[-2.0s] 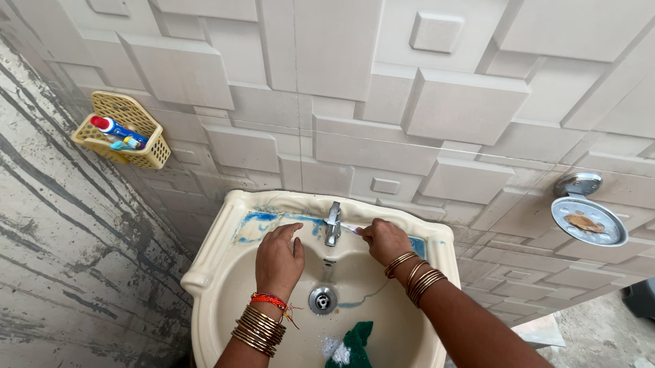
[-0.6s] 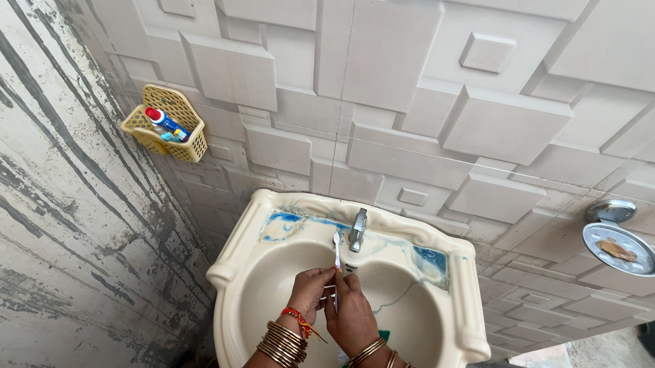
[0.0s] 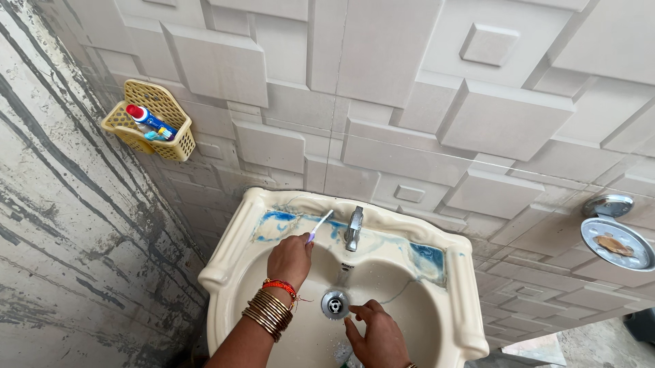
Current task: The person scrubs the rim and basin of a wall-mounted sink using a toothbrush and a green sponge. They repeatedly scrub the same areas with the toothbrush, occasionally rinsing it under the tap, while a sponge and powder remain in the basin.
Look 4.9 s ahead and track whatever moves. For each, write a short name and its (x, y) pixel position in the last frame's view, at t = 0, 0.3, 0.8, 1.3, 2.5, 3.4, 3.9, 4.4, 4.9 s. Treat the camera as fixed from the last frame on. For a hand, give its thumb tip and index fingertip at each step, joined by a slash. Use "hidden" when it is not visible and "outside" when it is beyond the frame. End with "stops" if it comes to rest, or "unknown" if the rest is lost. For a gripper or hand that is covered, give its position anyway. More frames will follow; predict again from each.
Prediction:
white and purple toothbrush: (312, 235) (322, 241) (323, 251) (316, 239) (324, 252) (320, 245) (316, 244) (286, 234) (270, 237)
left hand: (310, 245)/(310, 240) (311, 254)/(314, 238) (307, 260)/(311, 241) (308, 264)/(306, 259) (318, 274)/(316, 268) (316, 267)/(313, 260) (304, 266)/(305, 247) (281, 251)/(273, 242) (266, 248)/(262, 236)
right hand: (349, 325)/(351, 310) (350, 320)/(350, 306) (357, 315)/(360, 306) (362, 316)/(363, 307) (363, 315)/(365, 308) (364, 315)/(366, 308) (365, 314)/(366, 306) (359, 318)/(361, 309) (352, 322)/(354, 312)

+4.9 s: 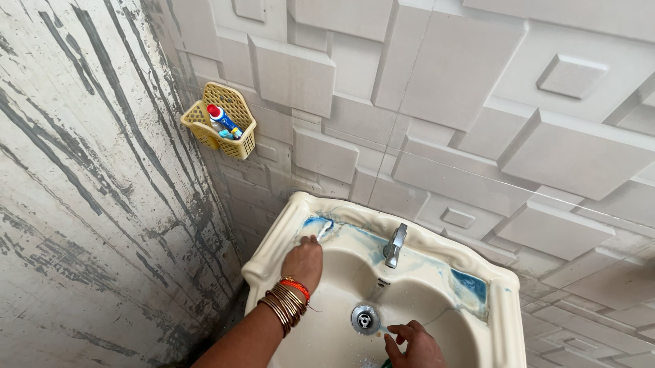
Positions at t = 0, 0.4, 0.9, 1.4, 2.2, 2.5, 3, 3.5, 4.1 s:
white and purple toothbrush: (316, 240) (306, 233) (329, 242) (317, 243) (323, 245) (334, 252) (343, 247) (353, 243) (351, 247)
left hand: (312, 250)/(309, 238) (302, 246)/(300, 235) (320, 255)/(321, 239) (309, 255)/(309, 245) (318, 261)/(316, 252) (330, 268)/(326, 252) (318, 261)/(309, 245) (291, 231)/(286, 213) (283, 227)/(278, 211)
right hand: (388, 340)/(390, 330) (389, 340)/(392, 331) (389, 339)/(392, 331) (394, 341)/(397, 333) (358, 301)/(352, 301) (334, 263)/(326, 275) (346, 257)/(342, 259) (356, 256)/(354, 253) (354, 265)/(353, 259)

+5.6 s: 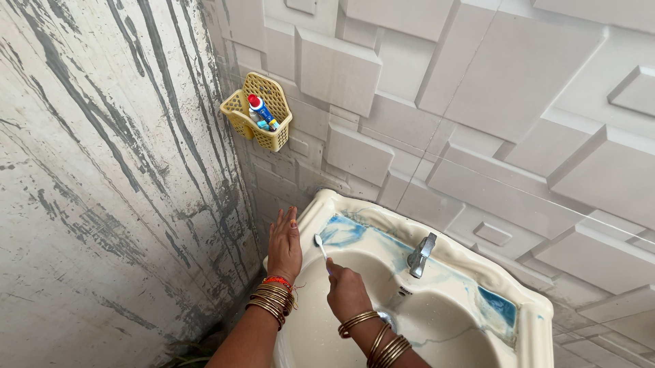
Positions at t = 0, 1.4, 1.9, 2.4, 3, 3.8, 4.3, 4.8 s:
white and purple toothbrush: (327, 260) (338, 247) (363, 235) (349, 231) (348, 233) (345, 238) (332, 253) (340, 252)
right hand: (333, 274)/(329, 259) (346, 272)/(341, 252) (375, 259)/(363, 234) (362, 253)/(353, 233) (349, 252)/(346, 238) (345, 250)/(343, 240) (341, 265)/(335, 252) (355, 267)/(342, 248)

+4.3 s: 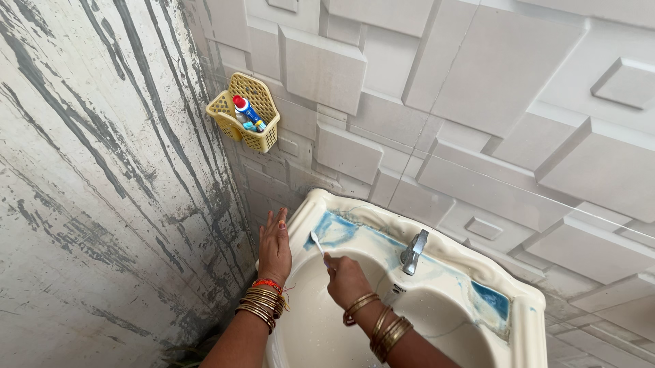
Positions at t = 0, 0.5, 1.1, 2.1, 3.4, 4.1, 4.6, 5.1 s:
white and purple toothbrush: (323, 256) (332, 254) (335, 247) (358, 254) (359, 229) (351, 228) (356, 230) (367, 238)
right hand: (333, 267)/(327, 253) (347, 268)/(333, 250) (345, 268)/(335, 253) (372, 277)/(361, 254) (375, 248)/(360, 229) (373, 251)/(359, 230) (371, 247)/(358, 229) (378, 254)/(364, 234)

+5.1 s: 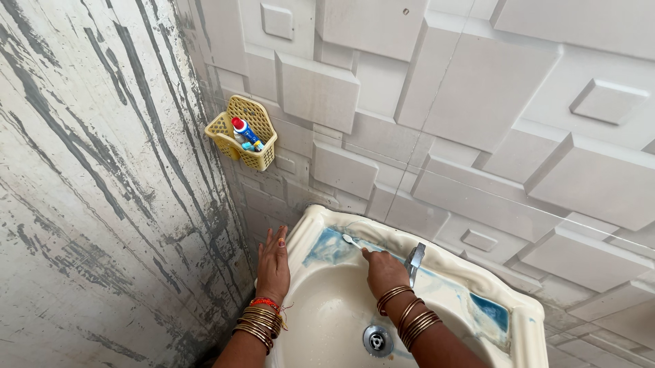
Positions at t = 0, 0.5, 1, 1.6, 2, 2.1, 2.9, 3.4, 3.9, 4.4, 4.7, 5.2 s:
white and purple toothbrush: (363, 250) (332, 261) (345, 255) (358, 263) (398, 291) (400, 284) (403, 290) (411, 300) (409, 291) (404, 290) (428, 306) (420, 307)
right hand: (374, 266)/(360, 246) (339, 268)/(332, 254) (357, 282)/(346, 257) (364, 296)/(361, 264) (400, 326)/(401, 291) (400, 322)/(403, 289) (416, 318)/(406, 294) (418, 317)/(407, 297) (418, 316)/(408, 299) (416, 313)/(406, 296) (438, 331)/(426, 311) (424, 320)/(424, 305)

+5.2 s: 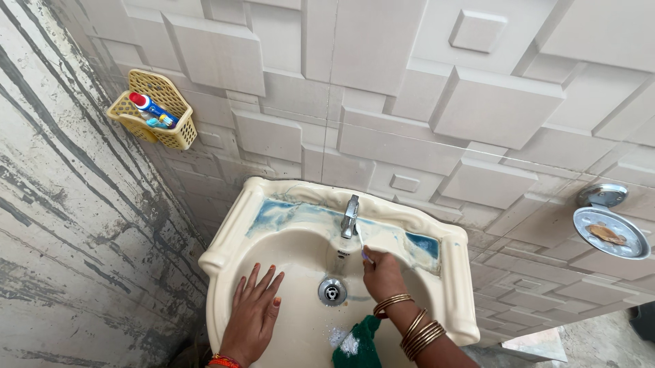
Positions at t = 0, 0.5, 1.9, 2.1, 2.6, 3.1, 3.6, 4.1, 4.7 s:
white and purple toothbrush: (363, 251) (361, 253) (367, 259) (359, 270) (350, 276) (354, 270) (356, 273) (356, 263) (363, 268)
left hand: (278, 298)/(281, 273) (305, 257)/(316, 244) (273, 271)/(283, 251) (273, 293)/(278, 271) (271, 313)/(270, 288) (267, 311)/(265, 285) (272, 311)/(267, 286) (283, 310)/(273, 286) (283, 315)/(273, 293)
right hand: (367, 262)/(366, 249) (363, 264)/(363, 252) (385, 273)/(368, 260) (387, 285)/(360, 269) (378, 290)/(353, 273) (381, 286)/(355, 269) (385, 285)/(359, 268) (384, 280)/(358, 266) (388, 284)/(362, 269)

